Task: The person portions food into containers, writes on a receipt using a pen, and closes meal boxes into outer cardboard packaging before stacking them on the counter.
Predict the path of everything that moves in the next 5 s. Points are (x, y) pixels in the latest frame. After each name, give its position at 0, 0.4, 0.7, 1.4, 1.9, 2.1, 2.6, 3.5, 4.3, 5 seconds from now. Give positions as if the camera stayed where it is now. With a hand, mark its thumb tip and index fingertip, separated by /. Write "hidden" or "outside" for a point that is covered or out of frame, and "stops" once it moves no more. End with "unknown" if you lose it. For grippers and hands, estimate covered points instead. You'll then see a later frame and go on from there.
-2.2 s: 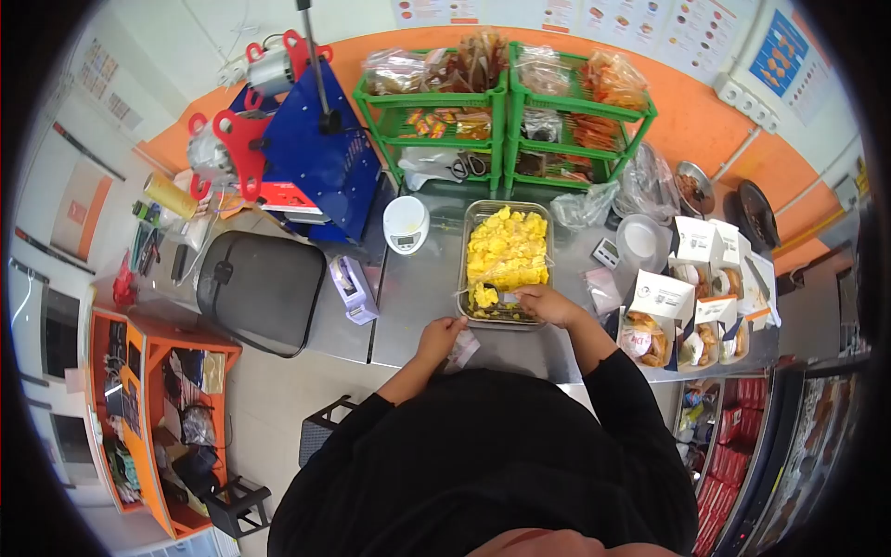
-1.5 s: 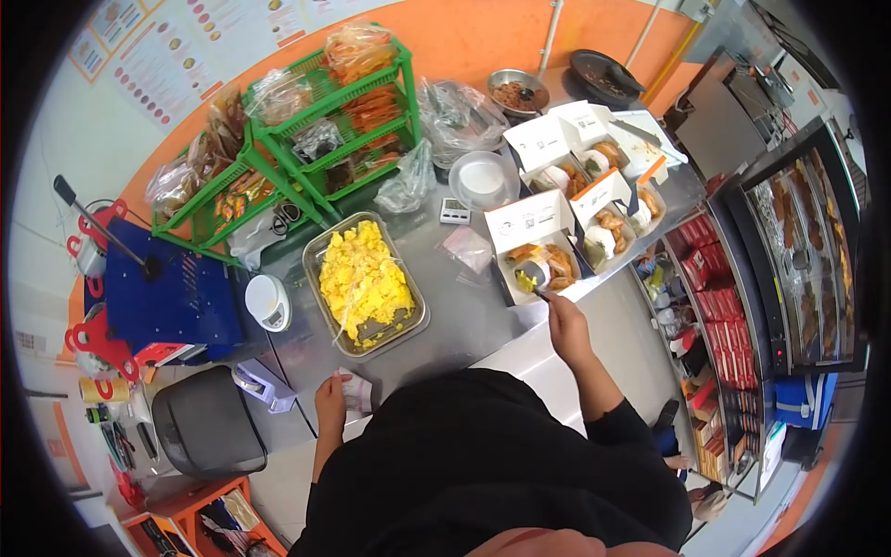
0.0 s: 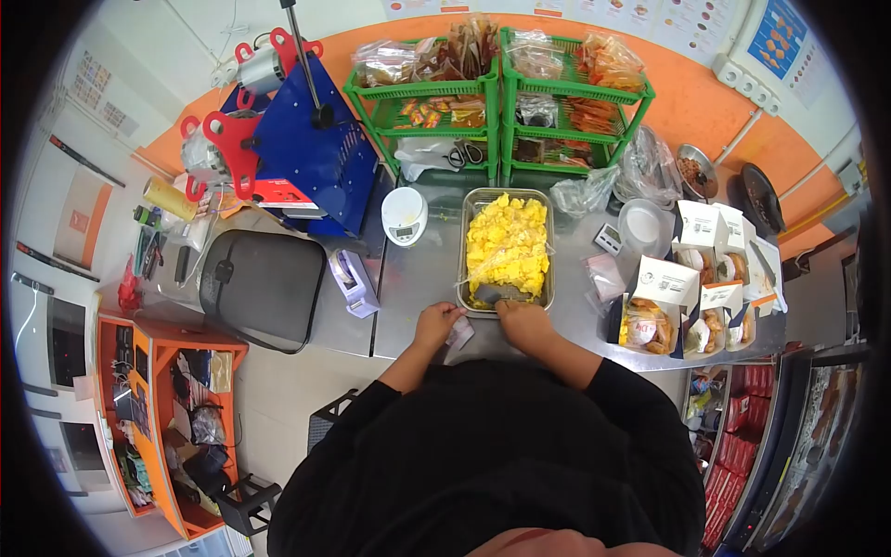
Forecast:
metal serving spatula: (491, 295) (490, 292) (490, 292) (632, 323) (645, 319) (599, 297) (515, 293) stops
paper receipt: (459, 333) (458, 332) (456, 333) (416, 310) (417, 310) (417, 305) hidden hidden hidden hidden
left hand: (465, 308)/(457, 314) (465, 308)/(455, 314) (465, 310)/(453, 312) (405, 293)/(413, 299) (412, 307)/(410, 294) (416, 306)/(413, 294) (444, 305)/(434, 305) (448, 301)/(446, 298) (458, 318)/(460, 310) (327, 405)/(323, 394)
right hand: (507, 316)/(507, 311) (508, 290)/(502, 292) (507, 292)/(502, 291) (632, 359)/(642, 336) (644, 353)/(652, 334) (613, 333)/(616, 316) (534, 267)/(545, 257) (550, 325)/(557, 327) (547, 326)/(541, 319) (351, 188)/(377, 150)

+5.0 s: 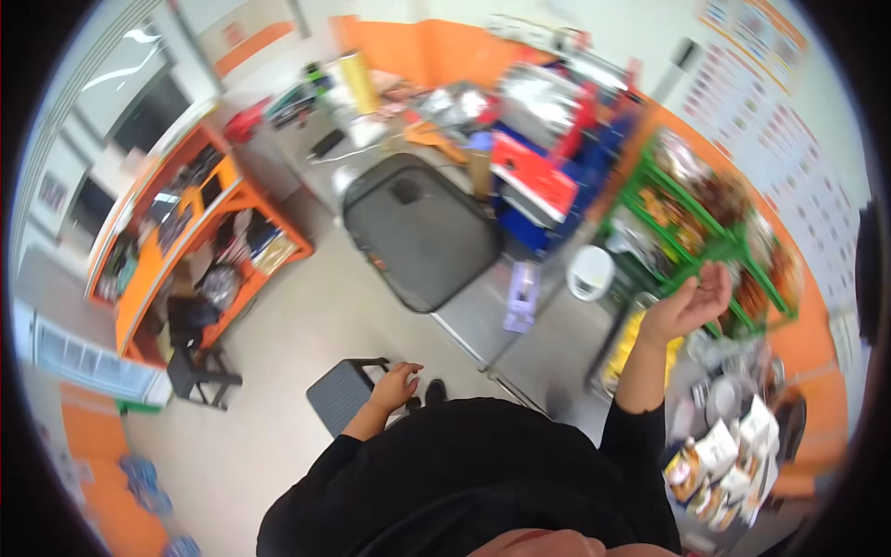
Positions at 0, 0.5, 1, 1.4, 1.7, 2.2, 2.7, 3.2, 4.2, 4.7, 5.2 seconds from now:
paper receipt: hidden hidden hidden hidden hidden hidden hidden hidden (542, 383) (467, 322) (468, 310)
dark mesh food cover: (419, 230) (415, 229) (344, 235) (595, 176) (735, 539) (675, 430) (637, 368) stops
left hand: (418, 380)/(421, 368) (322, 400)/(316, 389) (341, 353)/(339, 342) (378, 329)/(381, 317) (391, 331)/(394, 319) (408, 355)/(410, 343) (396, 379)/(395, 367) (419, 398)/(419, 385) (554, 366)/(556, 362) (457, 298)/(459, 296) (474, 304)/(473, 273)
right hand: (687, 271)/(716, 264) (382, 196)/(413, 180) (325, 214)/(361, 211) (715, 442)/(718, 444) unknown

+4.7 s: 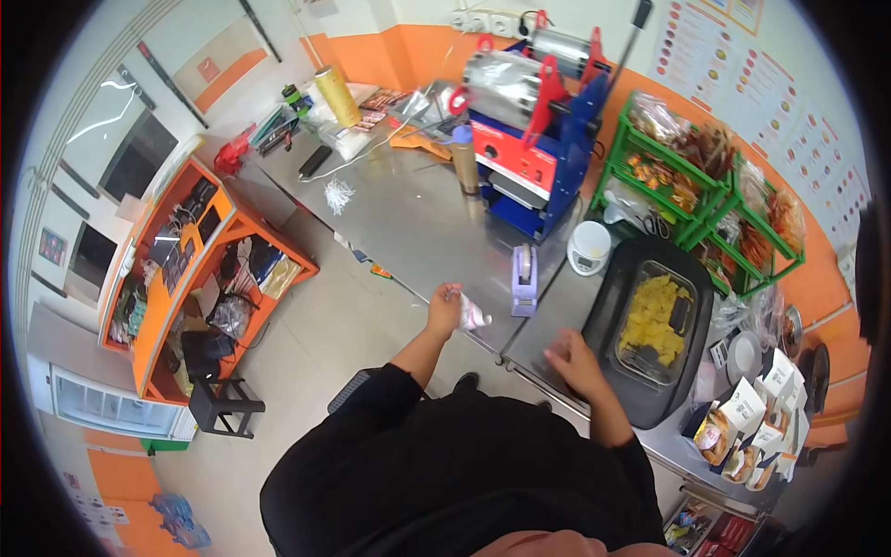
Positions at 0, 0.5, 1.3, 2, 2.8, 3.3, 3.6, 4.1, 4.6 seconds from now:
paper receipt: (472, 313) (472, 302) (468, 293) (485, 309) (439, 317) (424, 324) (431, 319) (455, 298) (457, 281)
left hand: (458, 291)/(460, 289) (477, 295)/(472, 265) (463, 294)/(463, 275) (475, 310)/(483, 285) (432, 317)/(432, 304) (416, 325)/(417, 314) (425, 324)/(425, 313) (447, 302)/(449, 282) (451, 293)/(457, 266)
right hand: (545, 354)/(559, 334) (513, 303)/(541, 298) (471, 310)/(472, 302) (480, 332)/(489, 304) (634, 232)/(636, 226) (630, 211)/(633, 207) (636, 205)/(640, 202) (638, 221)/(639, 223) (461, 288)/(463, 290)

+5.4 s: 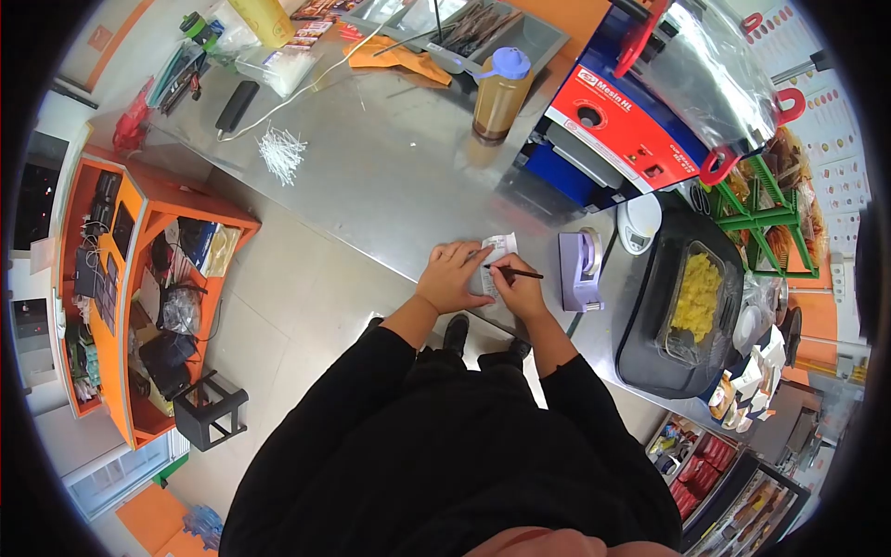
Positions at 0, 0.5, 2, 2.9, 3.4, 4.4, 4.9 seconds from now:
black pen: (515, 272) (526, 269) (521, 281) (527, 278) (528, 281) (519, 290) (533, 289)
right hand: (492, 271)/(496, 269) (503, 266)/(507, 266) (497, 279)/(501, 275) (504, 278)/(508, 276) (504, 281)/(509, 280) (496, 291)/(499, 287) (509, 288)/(513, 287)

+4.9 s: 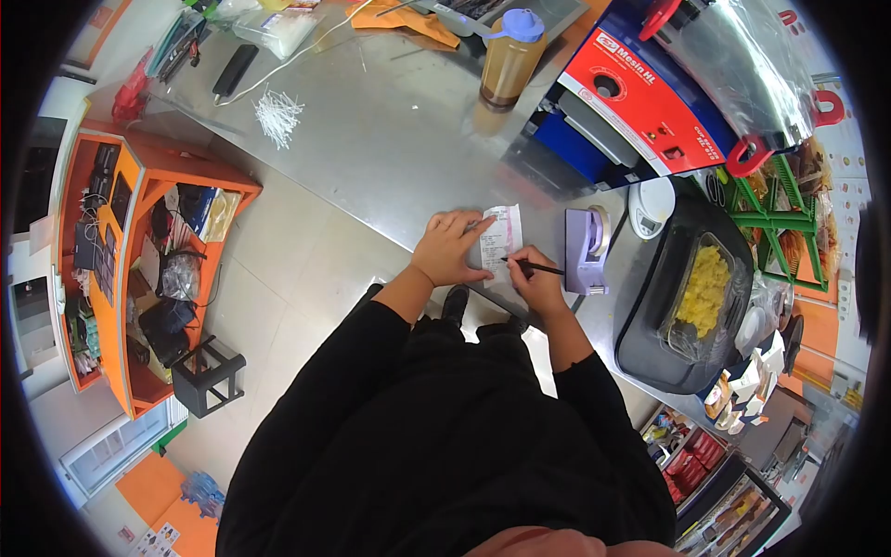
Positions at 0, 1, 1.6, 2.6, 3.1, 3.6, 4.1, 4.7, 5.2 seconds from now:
paper receipt: (501, 240) (500, 241) hidden (501, 243) (503, 240) (528, 251) (521, 248) (527, 276) (525, 274)
black pen: (535, 266) (533, 272) (528, 277) (527, 226) (556, 229) (556, 229) hidden hidden hidden
right hand: (510, 263)/(514, 262) (506, 270)/(511, 267) (507, 273)/(511, 270) (508, 237)/(513, 233) (535, 266)/(564, 254) (577, 287)/(623, 267) (547, 280)/(605, 261) (662, 415)/(677, 417) (719, 415)/(719, 407)

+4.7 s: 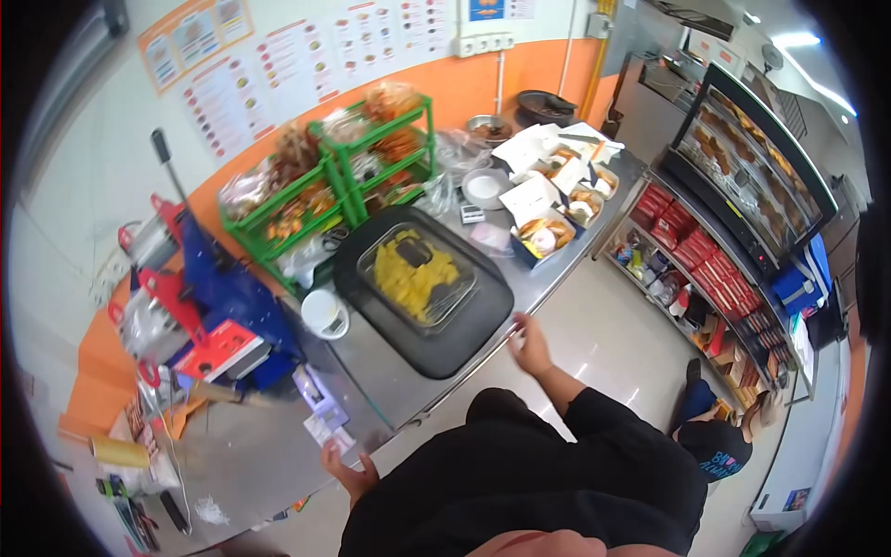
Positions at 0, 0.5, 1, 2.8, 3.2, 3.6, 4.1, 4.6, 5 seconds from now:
left hand: (359, 450)/(331, 439) (514, 240)/(493, 218) (533, 256)/(527, 240) unknown
right hand: (509, 335)/(516, 316) (575, 223)/(567, 222) (563, 211)/(554, 213) unknown

